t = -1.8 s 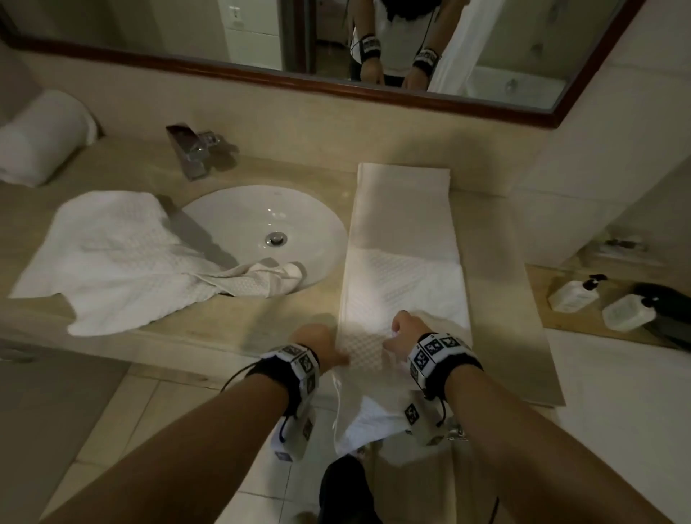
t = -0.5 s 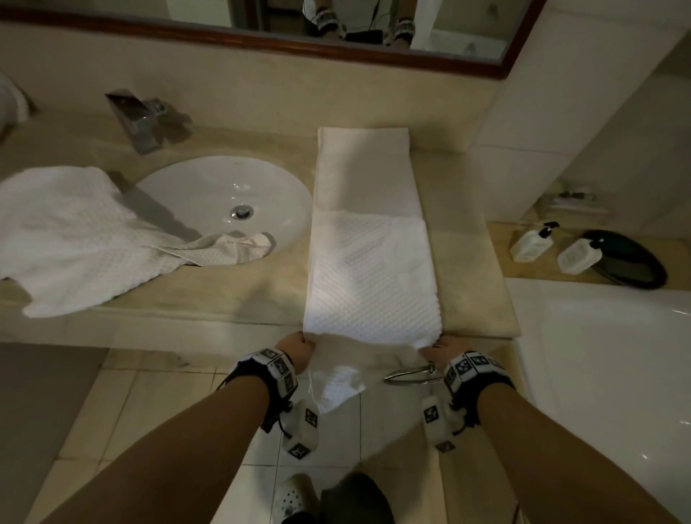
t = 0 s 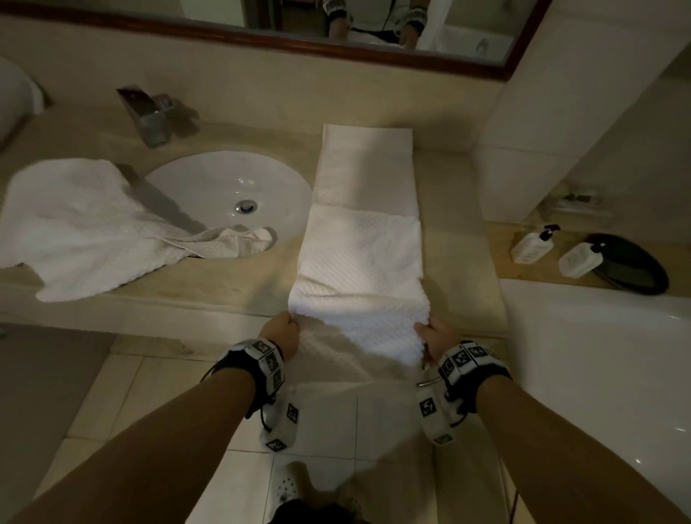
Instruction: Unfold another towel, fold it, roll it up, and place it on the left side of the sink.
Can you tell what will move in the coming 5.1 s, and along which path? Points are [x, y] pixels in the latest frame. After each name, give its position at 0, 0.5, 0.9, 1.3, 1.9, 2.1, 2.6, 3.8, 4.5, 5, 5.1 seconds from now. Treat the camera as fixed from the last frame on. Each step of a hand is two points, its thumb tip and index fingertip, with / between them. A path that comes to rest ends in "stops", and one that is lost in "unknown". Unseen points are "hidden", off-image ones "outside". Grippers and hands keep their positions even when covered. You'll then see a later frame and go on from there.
white textured towel: [361, 259] [363, 264] [364, 227] stops
left hand: [290, 323]/[291, 322] [294, 310]/[294, 317] [323, 265]/[311, 225] [347, 326]/[350, 291] [341, 302]/[350, 283] [339, 300]/[352, 282] [319, 337]/[358, 294] [308, 331]/[322, 313] [310, 296]/[322, 287] [319, 287]/[322, 279] [340, 298]/[352, 279]
right hand: [415, 325]/[412, 319] [405, 355]/[398, 371] [425, 251]/[415, 253] [395, 292]/[405, 291] [387, 327]/[403, 326] [409, 303]/[421, 324] [419, 316]/[426, 325] [418, 315]/[417, 309] [407, 308]/[408, 320] [397, 309]/[399, 311] [396, 304]/[397, 301]

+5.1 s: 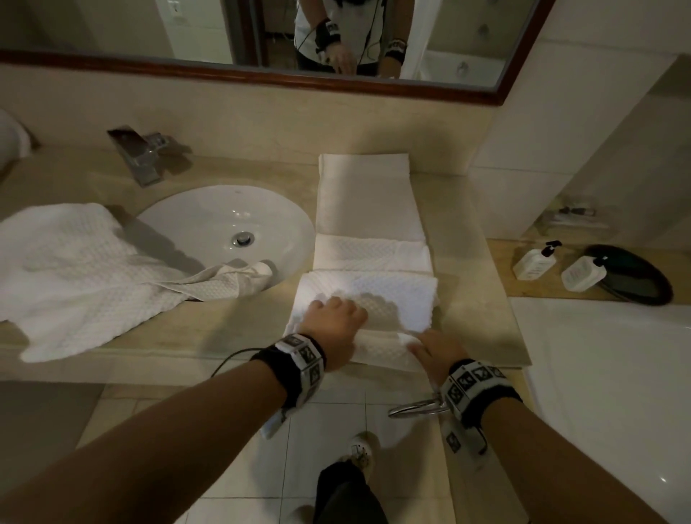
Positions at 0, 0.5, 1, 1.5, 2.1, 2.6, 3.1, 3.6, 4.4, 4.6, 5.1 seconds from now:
left hand: [351, 337]/[362, 315] [354, 341]/[355, 330] [360, 342]/[364, 323] [370, 358]/[370, 344] [358, 389]/[380, 340] [373, 356]/[368, 342] [372, 357]/[351, 342] [354, 372]/[371, 334] [373, 343]/[376, 313] [361, 372]/[376, 312] [382, 322]/[375, 312]
right hand: [409, 339]/[408, 335] [390, 369]/[395, 342] [403, 347]/[407, 339] [384, 361]/[391, 347] [392, 354]/[389, 353] [382, 373]/[389, 328] [402, 365]/[391, 345] [394, 346]/[391, 341] [382, 381]/[391, 310] [386, 374]/[388, 314] [383, 336]/[390, 304]

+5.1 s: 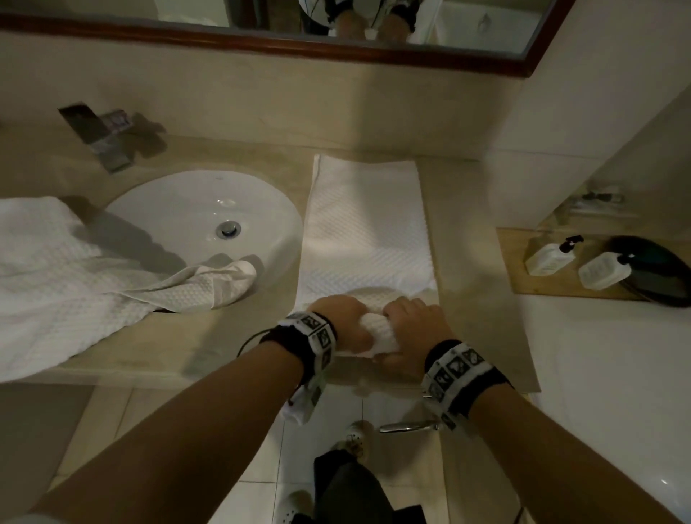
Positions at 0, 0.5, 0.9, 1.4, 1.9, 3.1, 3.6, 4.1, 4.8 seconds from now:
white textured towel: [365, 261] [368, 249] [367, 240] [369, 232] [370, 233] [362, 243] [368, 253] [371, 255] [365, 254]
left hand: [372, 344]/[366, 329] [372, 307]/[364, 282] [378, 322]/[368, 281] [378, 296]/[376, 265] [363, 295]/[366, 265] [348, 301]/[358, 262] [344, 301]/[361, 251] [353, 297]/[364, 260] [368, 288]/[371, 244]
right hand: [373, 360]/[384, 320] [366, 346]/[372, 293] [366, 325]/[370, 284] [390, 296]/[389, 269] [391, 283]/[388, 265] [376, 298]/[370, 249] [379, 298]/[375, 268] [379, 306]/[375, 255] [382, 289]/[369, 253]

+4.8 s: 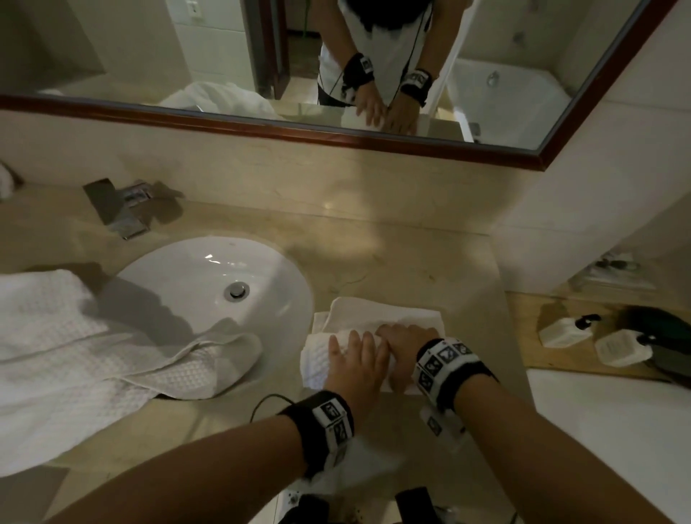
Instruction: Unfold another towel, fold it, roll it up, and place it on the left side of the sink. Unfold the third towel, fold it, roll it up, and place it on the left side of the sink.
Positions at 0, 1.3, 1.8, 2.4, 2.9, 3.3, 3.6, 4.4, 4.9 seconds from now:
white textured towel: [375, 346] [393, 365] [389, 360] [291, 312] [149, 287] [92, 244] [66, 220] [55, 210] [43, 210]
left hand: [376, 384]/[381, 335] [402, 374]/[386, 358] [386, 381]/[367, 325] [242, 341]/[228, 286] [30, 310]/[42, 256] outside outside outside outside
right hand: [391, 389]/[379, 342] [393, 353]/[411, 343] [389, 370]/[391, 353] [235, 332]/[256, 307] [26, 313]/[59, 296] outside outside unknown

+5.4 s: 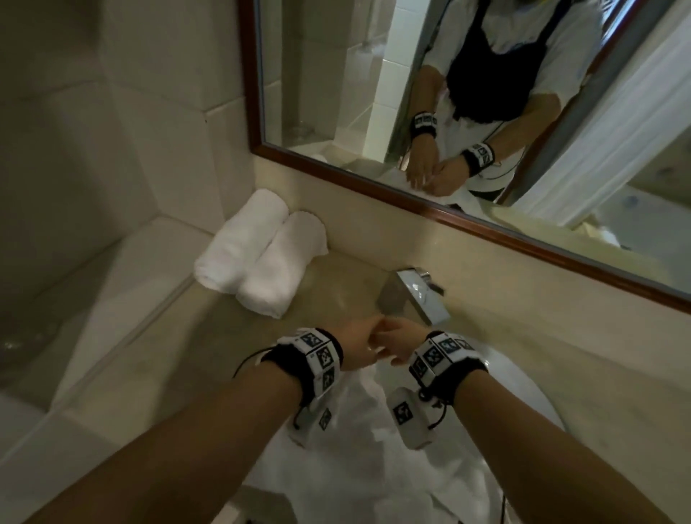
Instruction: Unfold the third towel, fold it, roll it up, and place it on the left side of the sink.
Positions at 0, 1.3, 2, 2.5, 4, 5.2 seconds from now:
white textured towel: [367, 454] [392, 400] [596, 388] [561, 471] outside [529, 516]
left hand: [376, 356]/[386, 333] [405, 432]/[375, 397] outside outside/[663, 462] outside outside
right hand: [367, 343]/[366, 345] [425, 448]/[431, 432] outside outside outside outside

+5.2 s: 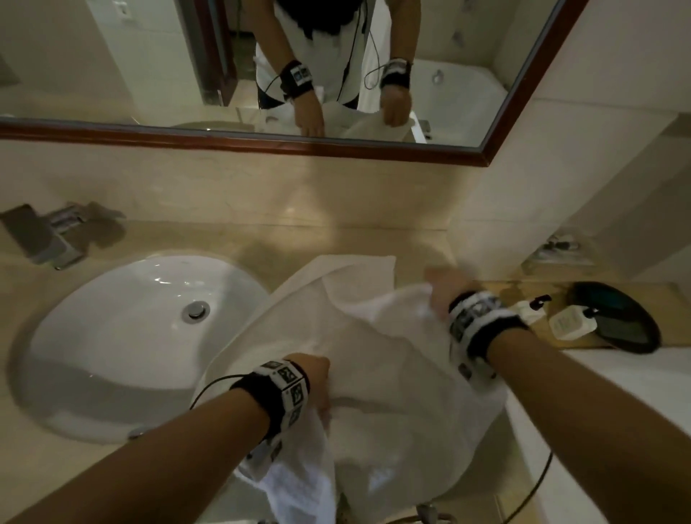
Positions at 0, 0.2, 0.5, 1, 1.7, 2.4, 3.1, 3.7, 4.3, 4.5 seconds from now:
white textured towel: [365, 378] [367, 370] [364, 377] [362, 374] [349, 360] [357, 362] [361, 369] [359, 372] [362, 381] [363, 379]
left hand: [330, 408]/[322, 378] [345, 404]/[333, 383] [342, 355]/[341, 322] [325, 309]/[326, 293] [264, 240]/[241, 208] [360, 373]/[350, 341] [391, 459]/[413, 418] [362, 472]/[383, 420] [297, 386]/[298, 384] [363, 493]/[365, 412]
right hand: [432, 287]/[428, 270] [431, 224]/[449, 196] [389, 354]/[405, 321] [400, 363]/[398, 317] [399, 349]/[394, 309] [425, 359]/[431, 361] [422, 417]/[440, 396] [436, 397]/[460, 381] [480, 385]/[483, 389] [478, 433]/[483, 416]

